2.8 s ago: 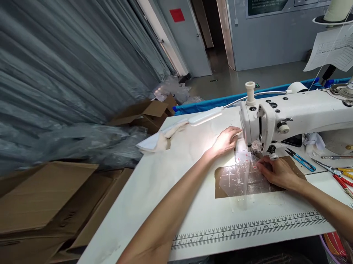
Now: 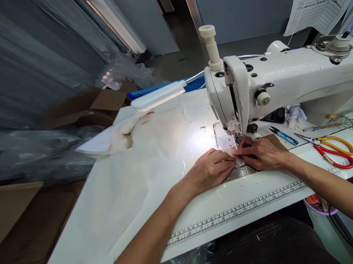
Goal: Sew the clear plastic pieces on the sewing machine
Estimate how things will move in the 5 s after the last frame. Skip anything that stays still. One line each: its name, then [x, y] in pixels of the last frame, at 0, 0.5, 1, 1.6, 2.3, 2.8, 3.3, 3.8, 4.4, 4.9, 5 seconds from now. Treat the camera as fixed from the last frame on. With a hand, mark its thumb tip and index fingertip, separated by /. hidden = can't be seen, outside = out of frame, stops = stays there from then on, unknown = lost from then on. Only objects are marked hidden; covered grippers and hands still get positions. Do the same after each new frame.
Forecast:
left hand: [234, 164]/[236, 165] [234, 163]/[238, 164] [233, 163]/[236, 166] [235, 161]/[238, 162] [235, 158]/[237, 162] [236, 162]/[238, 164] [237, 162]/[239, 163] [237, 163]/[238, 165] [231, 155]/[233, 154] [237, 159]/[236, 151] [237, 157]/[236, 148]
right hand: [243, 157]/[233, 156] [244, 159]/[234, 159] [242, 159]/[233, 155] [246, 156]/[234, 155] [247, 156]/[236, 155] [246, 155]/[235, 153] [246, 155]/[235, 153] [250, 159]/[237, 160] [250, 162]/[239, 163] stops

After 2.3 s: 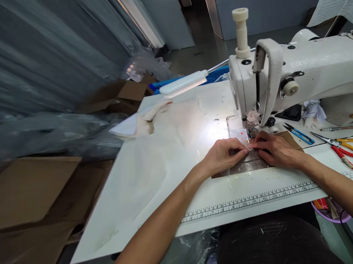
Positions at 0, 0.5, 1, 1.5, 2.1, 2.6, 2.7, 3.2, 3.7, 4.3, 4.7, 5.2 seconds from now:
translucent plastic piece: [247, 154] [249, 153] [250, 153] [250, 154] [247, 153] [247, 153] [247, 152] [244, 148] [245, 147] [245, 148] [245, 148] [248, 152]
left hand: [247, 151]/[248, 155] [248, 155]/[249, 157] [248, 156]/[250, 157] [248, 156]/[249, 158] [243, 148]/[245, 148] [248, 152]/[248, 145] [248, 150]/[247, 142] [245, 145]/[246, 136] [245, 145]/[246, 137] [245, 145]/[249, 136] [245, 145]/[246, 140] [247, 155]/[247, 156]
right hand: [257, 150]/[246, 149] [257, 150]/[246, 147] [257, 149]/[246, 147] [261, 153]/[248, 154] [260, 157]/[249, 157] [261, 158]/[250, 157] [260, 156]/[250, 155] [258, 152]/[249, 150] [258, 152]/[248, 150] stops

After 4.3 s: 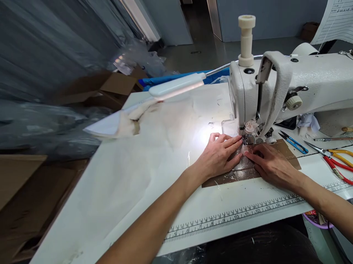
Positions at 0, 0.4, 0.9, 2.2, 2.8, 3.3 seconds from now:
translucent plastic piece: [241, 155] [241, 155] [244, 160] [242, 154] [240, 150] [235, 146]
left hand: [242, 153]/[246, 143] [242, 153]/[242, 147] [242, 164]/[243, 163] [242, 166]/[244, 158] [244, 163]/[242, 149] [245, 161]/[239, 144]
right hand: [255, 159]/[244, 156] [255, 159]/[244, 154] [255, 159]/[244, 154] [257, 157]/[241, 151] [256, 155]/[243, 149] [258, 138]/[259, 147]

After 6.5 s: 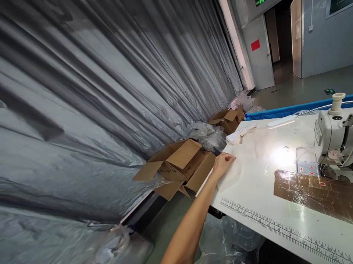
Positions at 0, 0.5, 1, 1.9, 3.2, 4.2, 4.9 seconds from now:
translucent plastic piece: [231, 175] [246, 159] [310, 203] [315, 203] [316, 185] [302, 181] [313, 179]
left hand: [237, 157]/[233, 158] [241, 147]/[240, 154] [300, 202]/[301, 200] [331, 230]/[335, 233] [316, 180]/[314, 185] [308, 154]/[309, 153] [309, 181]/[309, 185]

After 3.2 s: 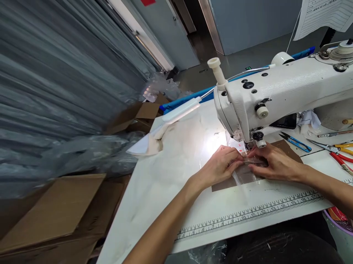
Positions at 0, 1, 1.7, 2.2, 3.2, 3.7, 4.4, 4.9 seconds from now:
translucent plastic piece: [244, 164] [234, 165] [241, 160] [245, 167] [246, 165] [242, 165] [233, 164] [239, 168]
left hand: [242, 161]/[243, 164] [233, 137]/[234, 135] [237, 165]/[238, 168] [241, 174]/[248, 175] [245, 172]/[249, 172] [245, 168]/[245, 153] [238, 129]/[235, 134] [242, 177]/[244, 170]
right hand: [249, 165]/[246, 158] [247, 157]/[244, 158] [256, 155]/[248, 158] [261, 175]/[248, 177] [257, 164]/[246, 163] [250, 168]/[247, 163] [251, 168]/[246, 161] [251, 166]/[245, 159]

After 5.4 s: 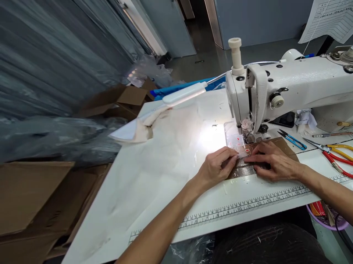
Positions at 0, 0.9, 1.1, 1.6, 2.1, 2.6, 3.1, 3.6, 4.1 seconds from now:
left hand: [237, 157]/[240, 158] [242, 165]/[245, 165] [243, 165]/[246, 165] [243, 166]/[246, 166] [243, 166]/[247, 165] [244, 168]/[247, 165] [246, 171]/[241, 154] [244, 169]/[242, 153] [242, 154]/[243, 147]
right hand: [255, 166]/[243, 163] [253, 159]/[242, 153] [253, 159]/[243, 153] [255, 158]/[243, 150] [260, 152]/[248, 148] [256, 165]/[244, 165] stops

